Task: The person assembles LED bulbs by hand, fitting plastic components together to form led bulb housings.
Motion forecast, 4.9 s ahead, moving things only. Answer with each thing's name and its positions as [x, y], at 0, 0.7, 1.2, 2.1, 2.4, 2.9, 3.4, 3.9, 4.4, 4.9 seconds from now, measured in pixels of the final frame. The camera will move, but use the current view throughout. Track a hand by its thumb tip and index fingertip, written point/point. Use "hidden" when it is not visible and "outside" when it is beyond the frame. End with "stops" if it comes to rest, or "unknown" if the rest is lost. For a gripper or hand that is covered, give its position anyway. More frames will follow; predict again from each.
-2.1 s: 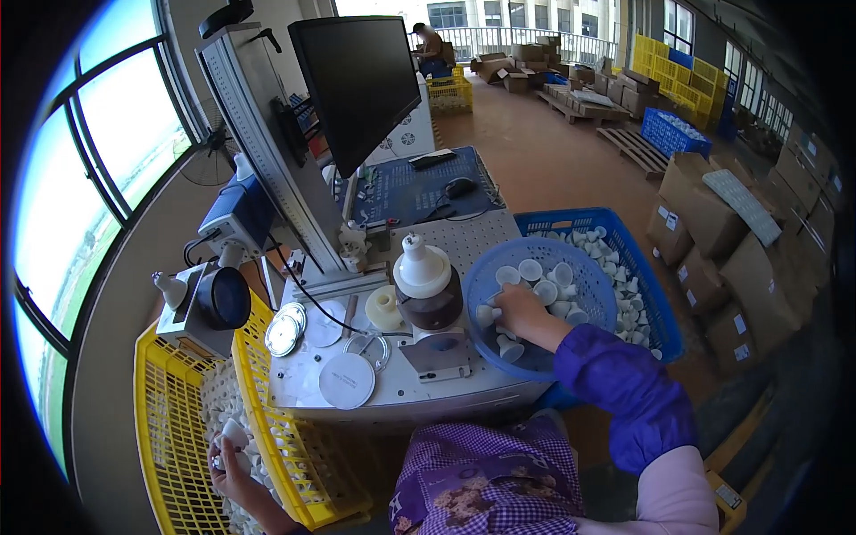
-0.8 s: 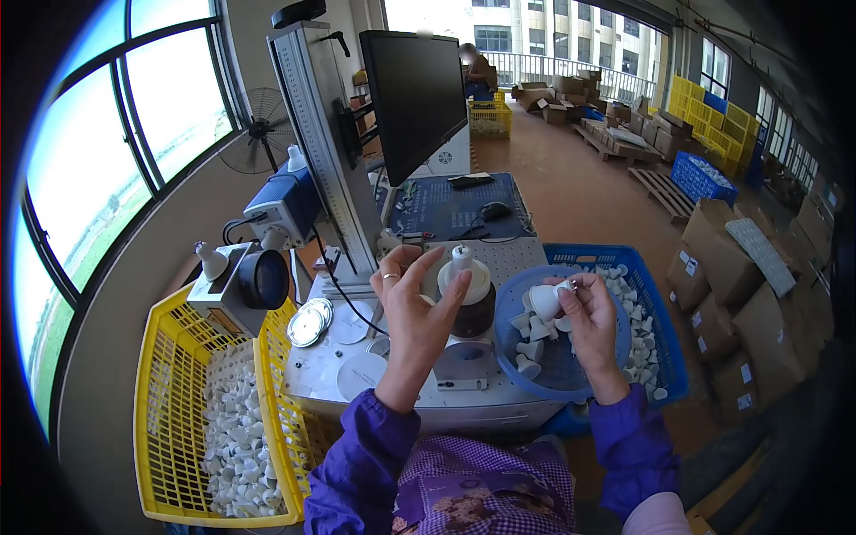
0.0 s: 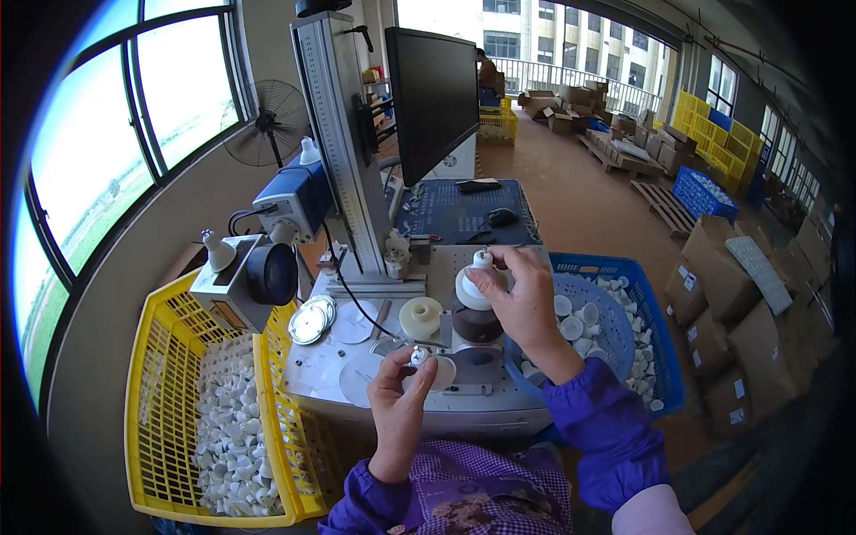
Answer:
white plastic bulb housing: [432, 368] [450, 396] [460, 414] [469, 430] [508, 421] [463, 350] [405, 283] [402, 373] [419, 394] [431, 418]
white plastic bulb housing: [479, 274] [478, 276] [479, 274] [479, 274] [479, 274] [479, 274] [447, 282] [438, 367] [456, 388] [464, 413]
white plastic bulb housing: hidden hidden hidden [547, 355] [538, 373] [556, 343] [493, 268] [479, 276] stops
left hand: [432, 363]/[424, 350] [452, 392]/[445, 379] [463, 407]/[459, 398] [473, 422]/[469, 411] [514, 403]/[518, 397] [498, 338]/[482, 336] [455, 277]/[435, 262] [433, 365]/[426, 351] [449, 387]/[442, 375] [462, 412]/[456, 400]
right hand: [470, 275]/[485, 258] [476, 274]/[488, 255] [533, 350]/[534, 345] [550, 351]/[553, 337] [552, 365]/[552, 352] [564, 348]/[563, 329] [498, 262]/[505, 243] [479, 273]/[487, 256] [483, 276]/[491, 255] [515, 365]/[536, 364]

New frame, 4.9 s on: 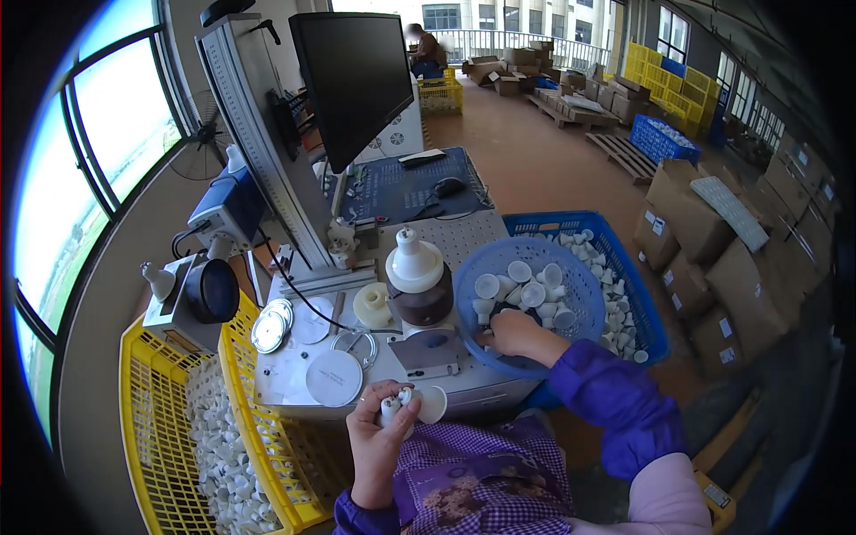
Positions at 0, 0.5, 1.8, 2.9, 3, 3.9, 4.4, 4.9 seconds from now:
white plastic bulb housing: [391, 412] [423, 423] [340, 285] hidden hidden hidden hidden hidden
white plastic bulb housing: [424, 403] [457, 414] [394, 272] hidden hidden hidden hidden hidden
white plastic bulb housing: [412, 253] [412, 253] [368, 269] hidden hidden hidden hidden hidden
white plastic bulb housing: hidden [509, 322] [431, 243] [408, 255] stops
white plastic bulb housing: hidden hidden hidden hidden hidden [506, 331] [500, 310] [520, 306]
left hand: [417, 404]/[409, 391] [453, 417]/[444, 401] [378, 265]/[374, 255] [223, 443]/[225, 450] [230, 445]/[229, 451] [228, 447]/[218, 440] [434, 429]/[440, 412] [637, 490]/[647, 433]
right hand: [477, 340]/[500, 335] [508, 327]/[502, 309] [425, 245]/[423, 227] [402, 256]/[402, 237] [406, 254]/[402, 238] [511, 334]/[504, 320] [503, 305]/[505, 297] [523, 299]/[525, 286]

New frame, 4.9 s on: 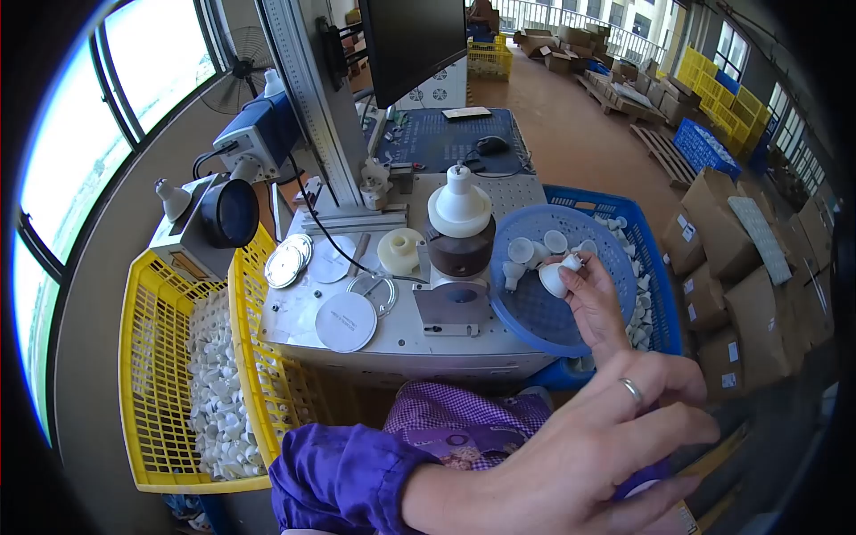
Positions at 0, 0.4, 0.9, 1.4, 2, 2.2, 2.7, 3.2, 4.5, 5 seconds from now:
white plastic bulb housing: [459, 193] [458, 196] [393, 253] [434, 320] [449, 348] [453, 355] [464, 393] [468, 403] [382, 203] [349, 320]
white plastic bulb housing: [558, 276] [563, 247] [463, 195] [454, 196] [454, 198] [454, 198] [454, 197] [454, 197] [429, 196] [387, 295]
white plastic bulb housing: hidden hidden hidden hidden hidden hidden [511, 276] [520, 276] [487, 186] [453, 199]
left hand: [679, 492]/[697, 432] [474, 187]/[445, 152] [396, 240]/[389, 224] [441, 314]/[435, 304] [460, 339]/[451, 332] [463, 345]/[457, 338] [474, 383]/[468, 382] [479, 394]/[475, 391] [444, 191]/[418, 175] [383, 292]/[369, 277]
right hand: [564, 268]/[567, 255] [568, 244]/[568, 226] [456, 187]/[469, 173] [435, 183]/[464, 186] [444, 198]/[464, 182] [448, 198]/[469, 183] [521, 271]/[513, 269] [522, 281]/[523, 267] [487, 181]/[500, 166] [441, 192]/[467, 185]

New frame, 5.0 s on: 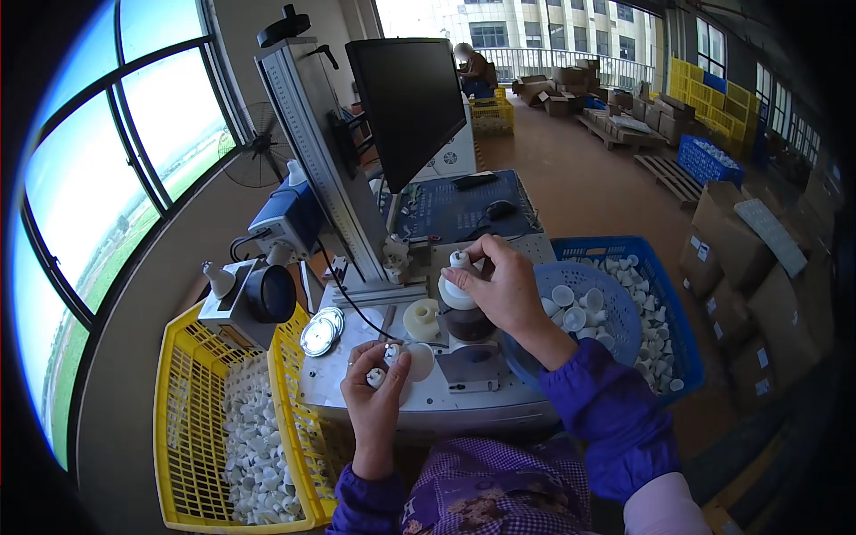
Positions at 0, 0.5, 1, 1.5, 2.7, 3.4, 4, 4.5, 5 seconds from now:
white plastic bulb housing: [380, 381] [402, 395] [426, 419] [451, 441] [456, 406] [361, 356] [385, 406] [275, 441] hidden
white plastic bulb housing: [411, 360] [436, 375] [452, 405] [476, 431] [491, 388] [393, 321] [413, 380] [285, 412] hidden
white plastic bulb housing: [459, 276] [459, 276] [461, 275] [461, 275] [461, 275] [384, 307] [405, 364] hidden hidden
white plastic bulb housing: hidden hidden [526, 329] hidden [545, 336] [463, 274] stops
left hand: [406, 357]/[394, 346] [432, 375]/[421, 363] [452, 402]/[444, 394] [475, 429]/[469, 423] [495, 392]/[483, 373] [380, 320]/[378, 311] [399, 379]/[400, 371] [269, 418]/[273, 407] [248, 455]/[243, 452]
right hand: [446, 274]/[467, 264] [445, 275]/[470, 263] [525, 288]/[530, 288] [519, 356]/[523, 343] [544, 333]/[540, 322] [455, 272]/[463, 257] [444, 270]/[466, 263] [454, 277]/[471, 260] [572, 330]/[562, 310]

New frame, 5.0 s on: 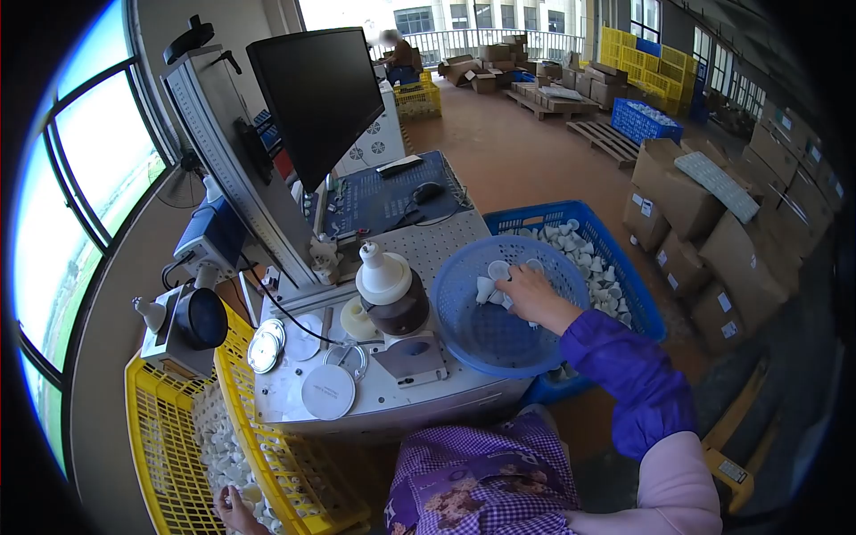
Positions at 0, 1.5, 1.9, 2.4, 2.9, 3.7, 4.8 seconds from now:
white plastic bulb housing: [379, 266] [379, 266] [341, 280] [346, 349] [365, 360] [407, 399] [389, 402]
white plastic bulb housing: hidden [496, 312] [405, 259] [376, 269] stops
left hand: [226, 486]/[221, 484] [370, 313]/[340, 287] [342, 274]/[336, 261] [333, 346]/[329, 331] [356, 356]/[350, 343] [405, 392]/[402, 383] [415, 385]/[408, 385]
right hand: [515, 305]/[501, 286] [490, 313]/[484, 297] [397, 256]/[397, 235] [362, 270]/[371, 249] [367, 270]/[370, 249] [492, 296]/[479, 293] [496, 306]/[492, 298]

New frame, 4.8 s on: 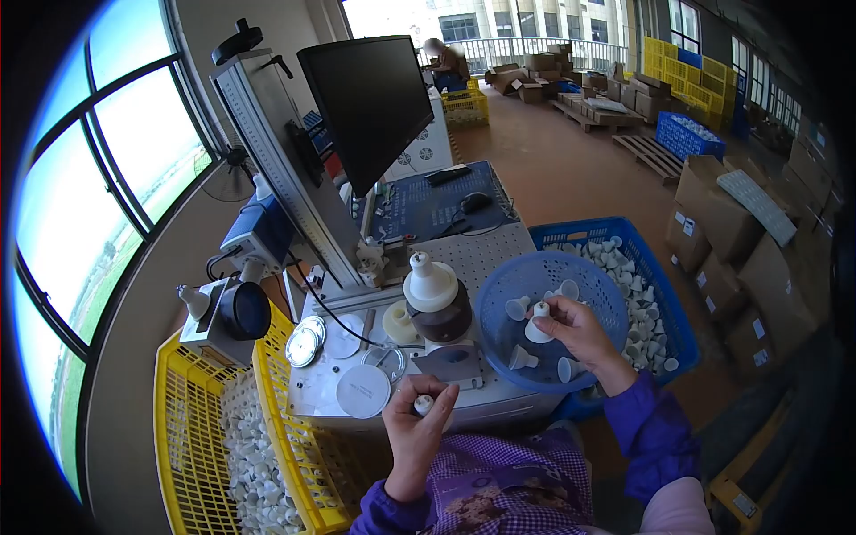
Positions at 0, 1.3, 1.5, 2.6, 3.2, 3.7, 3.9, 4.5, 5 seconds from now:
white plastic bulb housing: [424, 405] [383, 399] [395, 403] [423, 431] [430, 433] [414, 286] [342, 317] [323, 406] [342, 420]
white plastic bulb housing: [427, 276] [421, 375] [432, 381] [454, 417] [469, 415] [461, 287] [397, 294] [369, 384] [385, 402]
white plastic bulb housing: [540, 325] [424, 279] [425, 275] [426, 275] [426, 275] [436, 274] [380, 275] [361, 367] [377, 383]
white plastic bulb housing: hidden hidden hidden [521, 329] [536, 332] [507, 279] [445, 266] [419, 276] [422, 276]
left hand: [452, 391]/[445, 390] [405, 373]/[399, 360] [416, 377]/[410, 365] [444, 412]/[443, 402] [460, 415]/[454, 403] [452, 267]/[439, 272] [372, 285]/[373, 280] [344, 383]/[344, 377] [363, 400]/[363, 394]
right hand: [537, 320]/[533, 312] [414, 278]/[420, 259] [421, 276]/[427, 253] [528, 335]/[525, 318] [542, 330]/[543, 315] [508, 269]/[514, 256] [443, 255]/[455, 241] [407, 276]/[420, 251] [413, 278]/[420, 254]

